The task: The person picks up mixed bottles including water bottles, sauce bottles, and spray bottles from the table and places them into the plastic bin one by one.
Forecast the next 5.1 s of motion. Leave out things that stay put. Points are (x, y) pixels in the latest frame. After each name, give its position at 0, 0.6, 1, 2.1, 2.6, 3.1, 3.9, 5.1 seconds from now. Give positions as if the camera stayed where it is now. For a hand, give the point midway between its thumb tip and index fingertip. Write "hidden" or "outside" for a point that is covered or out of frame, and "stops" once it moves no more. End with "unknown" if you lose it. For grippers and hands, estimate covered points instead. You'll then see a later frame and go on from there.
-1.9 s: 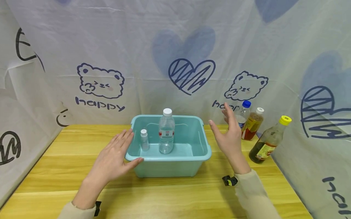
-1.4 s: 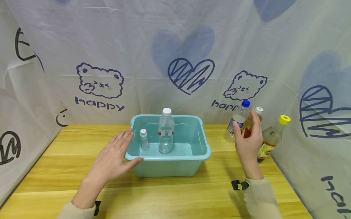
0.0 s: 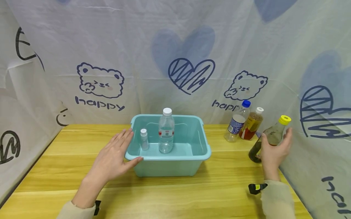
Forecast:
dark sauce bottle with yellow cap: (269, 140) (269, 140) (269, 140) (267, 136) (264, 127) (257, 117) (239, 107) (202, 112)
right hand: (270, 129) (268, 129) (268, 129) (269, 127) (268, 119) (261, 111) (244, 101) (205, 104)

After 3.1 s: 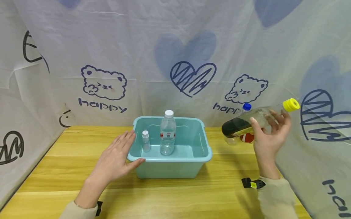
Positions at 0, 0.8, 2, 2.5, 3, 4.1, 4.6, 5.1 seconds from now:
dark sauce bottle with yellow cap: (257, 119) (240, 109) (204, 114) (196, 118) (192, 125) (189, 133) stops
right hand: (261, 113) (245, 103) (207, 106) (197, 110) (190, 116) (186, 124) (186, 123) (190, 119)

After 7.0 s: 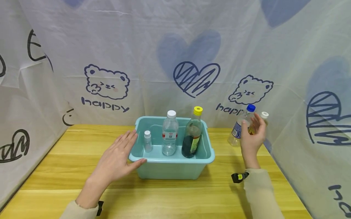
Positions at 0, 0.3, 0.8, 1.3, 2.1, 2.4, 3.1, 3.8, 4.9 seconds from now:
clear bottle with blue cap and label: (240, 126) (240, 126) (241, 126) (241, 126) (242, 127) (241, 126) (244, 123) (246, 118) (236, 114)
right hand: (245, 117) (249, 116) (245, 116) (242, 117) (245, 119) (246, 118) (249, 115) (253, 110) (246, 110)

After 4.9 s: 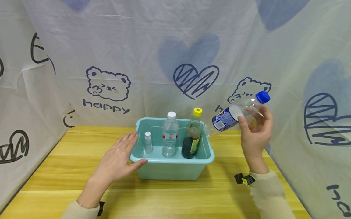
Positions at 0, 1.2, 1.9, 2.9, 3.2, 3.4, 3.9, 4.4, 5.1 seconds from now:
clear bottle with blue cap and label: (235, 114) (191, 128) (171, 136) (157, 143) stops
right hand: (244, 110) (199, 121) (174, 127) (158, 135) (157, 134) (158, 133) (158, 132) (163, 131) (182, 126)

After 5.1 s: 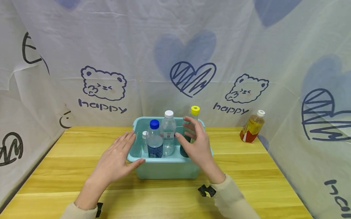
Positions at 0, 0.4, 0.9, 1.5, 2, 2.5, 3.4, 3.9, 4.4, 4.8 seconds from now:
right hand: (179, 124) (194, 121) (212, 117) (237, 117) (250, 116) (256, 116) (255, 116) (252, 119) (254, 120) (257, 121)

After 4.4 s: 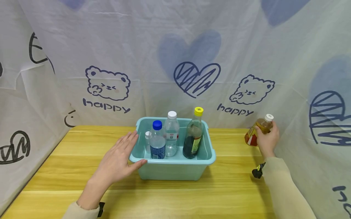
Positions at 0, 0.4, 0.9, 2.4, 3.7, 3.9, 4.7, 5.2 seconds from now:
iced tea bottle with red and yellow label: (259, 130) (260, 132) (261, 131) (249, 124) (215, 129) (207, 132) (186, 142) (185, 148)
right hand: (259, 122) (263, 123) (264, 123) (257, 116) (223, 120) (215, 122) (189, 133) (184, 139)

